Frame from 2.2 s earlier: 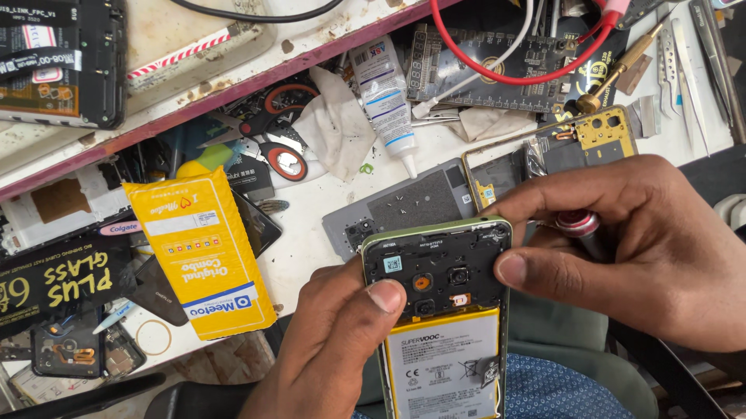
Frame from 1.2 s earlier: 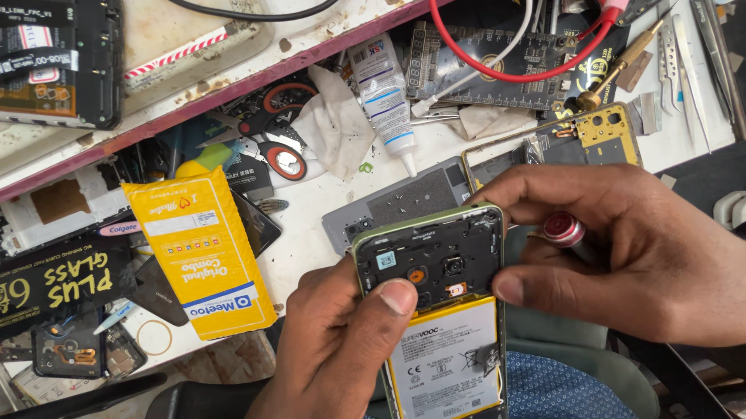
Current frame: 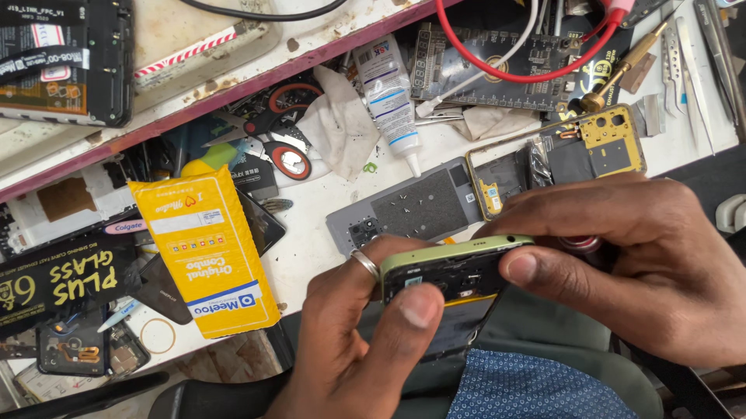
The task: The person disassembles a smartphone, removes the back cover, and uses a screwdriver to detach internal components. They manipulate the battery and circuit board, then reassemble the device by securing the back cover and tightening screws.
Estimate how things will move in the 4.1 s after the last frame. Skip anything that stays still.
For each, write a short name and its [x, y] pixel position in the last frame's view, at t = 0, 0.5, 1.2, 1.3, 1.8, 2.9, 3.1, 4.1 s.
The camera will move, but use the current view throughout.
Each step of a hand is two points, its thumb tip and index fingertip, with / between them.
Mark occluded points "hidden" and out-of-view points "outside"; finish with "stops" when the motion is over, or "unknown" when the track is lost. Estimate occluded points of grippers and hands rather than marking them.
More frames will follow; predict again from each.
green smartphone with open back: [445, 303] [443, 308] [445, 312] [443, 310] [444, 298] [458, 302] [456, 303] [462, 304]
silver screwdriver with red cap: [580, 244] [574, 267] [566, 279] [565, 268] [587, 265] [602, 218] [597, 216] [592, 208]
black motherboard cover: [450, 279] [456, 291] [456, 296] [456, 289] [449, 285] [464, 250] stops
left hand: [436, 290]/[446, 279] [427, 278]/[439, 286] [439, 275]/[431, 284] [438, 271]/[431, 277] [399, 263]/[443, 271] [402, 270]/[435, 228] [397, 269]/[433, 226] [407, 267]/[441, 233]
right hand: [510, 261]/[480, 250] [501, 288]/[477, 261] [498, 294]/[473, 258] [495, 284]/[478, 257] [507, 279]/[479, 258] [520, 222]/[500, 187] [522, 220]/[498, 189] [517, 214]/[495, 189]

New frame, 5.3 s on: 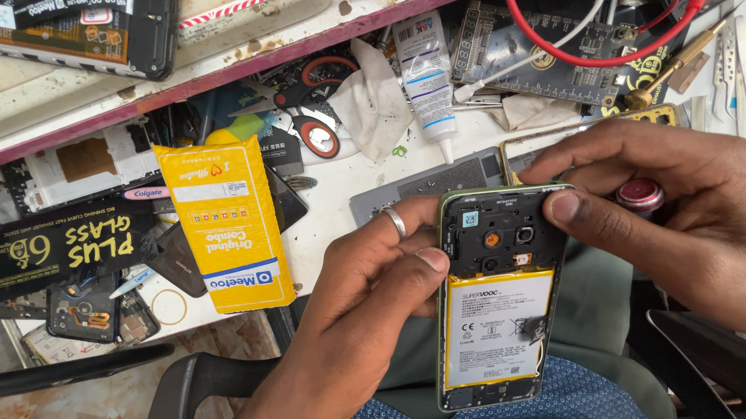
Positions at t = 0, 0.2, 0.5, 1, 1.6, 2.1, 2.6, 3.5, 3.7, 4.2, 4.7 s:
green smartphone with open back: [499, 298] [498, 297] [490, 287] [481, 272] [482, 268] [486, 273] [490, 269] [500, 266] [500, 269] [505, 295] [487, 295]
silver screwdriver with red cap: [640, 201] [642, 203] [634, 212] hidden hidden [650, 191] [655, 190] [681, 226] [660, 236] [625, 257] [661, 176]
black motherboard cover: [504, 235] [504, 235] [495, 226] [485, 217] [493, 232] [512, 235] [520, 241] [516, 243] [512, 244] [506, 261] [490, 246]
left hand: [437, 255]/[453, 207] [449, 257]/[472, 215] [446, 247]/[472, 209] [439, 246]/[461, 209] [445, 242]/[467, 210] [450, 246]/[472, 213] [461, 259]/[478, 208] [474, 262]/[477, 235] [469, 264]/[470, 228] [476, 269]/[478, 237] [448, 247]/[455, 226]
right hand: [561, 202]/[538, 177] [561, 203]/[539, 178] [538, 240]/[528, 159] [515, 254]/[518, 168] [529, 254]/[560, 217] [552, 203]/[549, 185] [547, 207]/[547, 191] [550, 222]/[592, 195] [545, 227]/[583, 194] [533, 251]/[575, 201] [560, 156]/[519, 183]

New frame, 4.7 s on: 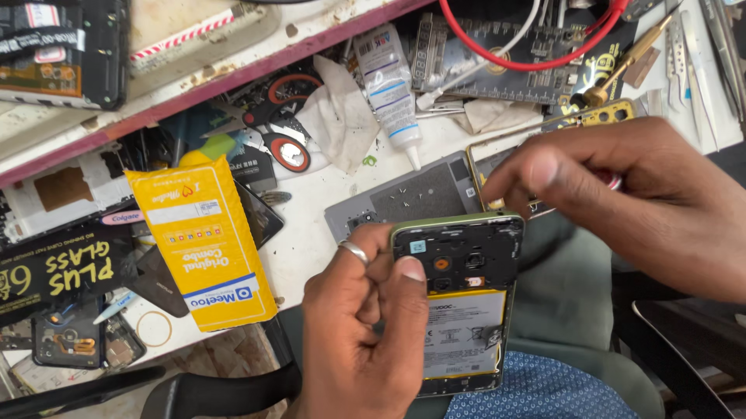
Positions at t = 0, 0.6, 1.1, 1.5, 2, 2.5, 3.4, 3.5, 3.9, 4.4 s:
green smartphone with open back: [457, 307] [455, 293] [472, 307] [457, 316] [449, 316] [442, 310] [434, 283] [436, 284] [434, 270] [426, 281]
silver screwdriver with red cap: [613, 183] [614, 214] [575, 229] [578, 224] [578, 238] [572, 228] [586, 223] [589, 220] [576, 226] [558, 235]
black motherboard cover: [457, 258] [455, 264] [471, 274] [448, 251] [441, 251] [440, 253] [422, 226] [424, 227] [428, 227] [425, 240]
left hand: [416, 262]/[424, 240] [410, 271]/[418, 251] [431, 288]/[435, 240] [403, 270]/[410, 233] [396, 261]/[406, 230] [395, 271]/[399, 224] [374, 235]/[397, 201] [371, 234]/[394, 197] [383, 236]/[396, 191] [381, 242]/[390, 206]
right hand: [517, 167]/[484, 194] [510, 259]/[486, 242] [501, 252]/[520, 259] [502, 253]/[474, 246] [521, 294]/[460, 258] [505, 274]/[481, 227] [497, 255]/[478, 246] [495, 259]/[476, 243] [489, 253]/[489, 237] [486, 252]/[495, 258]

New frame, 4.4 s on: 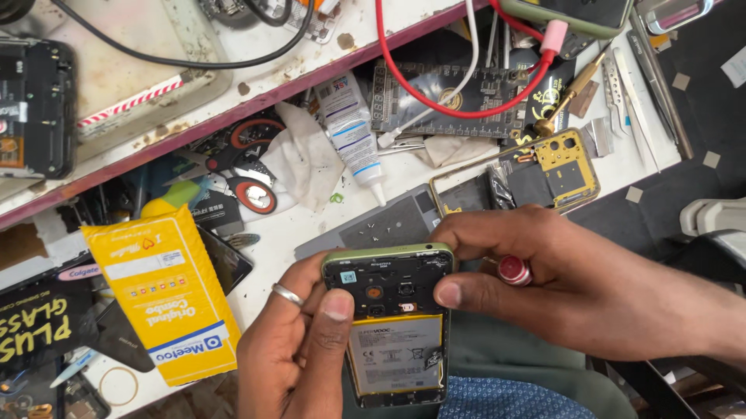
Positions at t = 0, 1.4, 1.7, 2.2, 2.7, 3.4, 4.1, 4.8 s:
green smartphone with open back: [392, 328] [402, 324] [399, 328] [392, 335] [393, 327] [396, 333] [410, 327] [421, 350]
silver screwdriver with red cap: [515, 272] [512, 263] [504, 269] [519, 268] [502, 267] [521, 260] [513, 257] [535, 208]
black motherboard cover: [388, 285] [394, 277] [391, 277] [380, 276] [383, 277] [387, 285] [410, 306] [413, 302]
left hand: [343, 293]/[353, 251] [351, 298]/[355, 253] [346, 296]/[349, 247] [330, 290]/[342, 245] [342, 301]/[335, 254] [342, 305]/[333, 259] [380, 320]/[383, 285] [366, 316]/[357, 271]
right hand: [448, 295]/[459, 297] [455, 286]/[441, 226] [439, 293]/[422, 271] [450, 323]/[412, 280] [442, 291]/[436, 283] [454, 265]/[455, 275] [450, 278]/[469, 281] [548, 122]/[525, 103]

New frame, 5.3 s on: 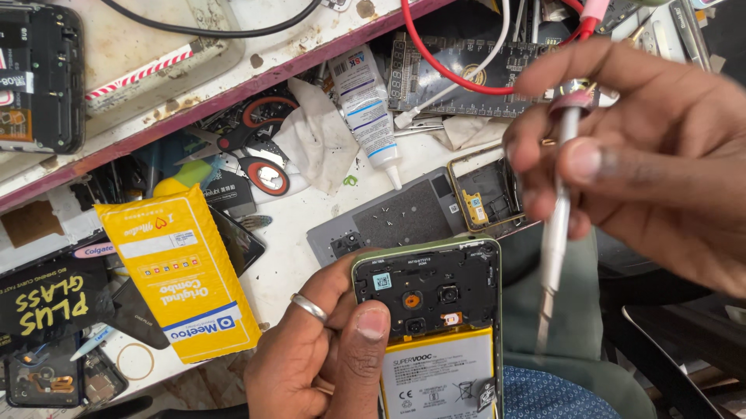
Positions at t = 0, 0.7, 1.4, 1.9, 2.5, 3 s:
green smartphone with open back: [434, 349] [497, 397] [489, 391] [485, 386] [508, 389] [505, 392]
silver screwdriver with red cap: [557, 223] [591, 224] [609, 225] [620, 216] [626, 344] outside
black motherboard cover: [429, 293] [497, 393] [488, 385] [484, 380] [509, 390] [506, 395]
left hand: [378, 302]/[369, 255] [436, 370]/[451, 330] [431, 359]/[447, 322] [425, 357]/[444, 323] [457, 388]/[462, 346] [456, 392]/[458, 346]
right hand: [563, 145]/[529, 101] [593, 192]/[584, 96] [609, 192]/[608, 94] [606, 209]/[621, 99] [702, 280]/[650, 352] [648, 262]/[629, 342]

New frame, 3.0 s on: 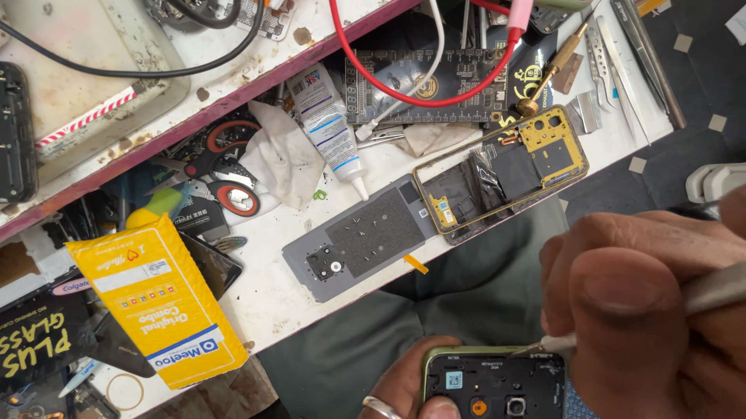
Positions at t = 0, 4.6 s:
silver screwdriver with red cap: [694, 297] outside
right hand: [589, 267]/[590, 342] [604, 10]/outside

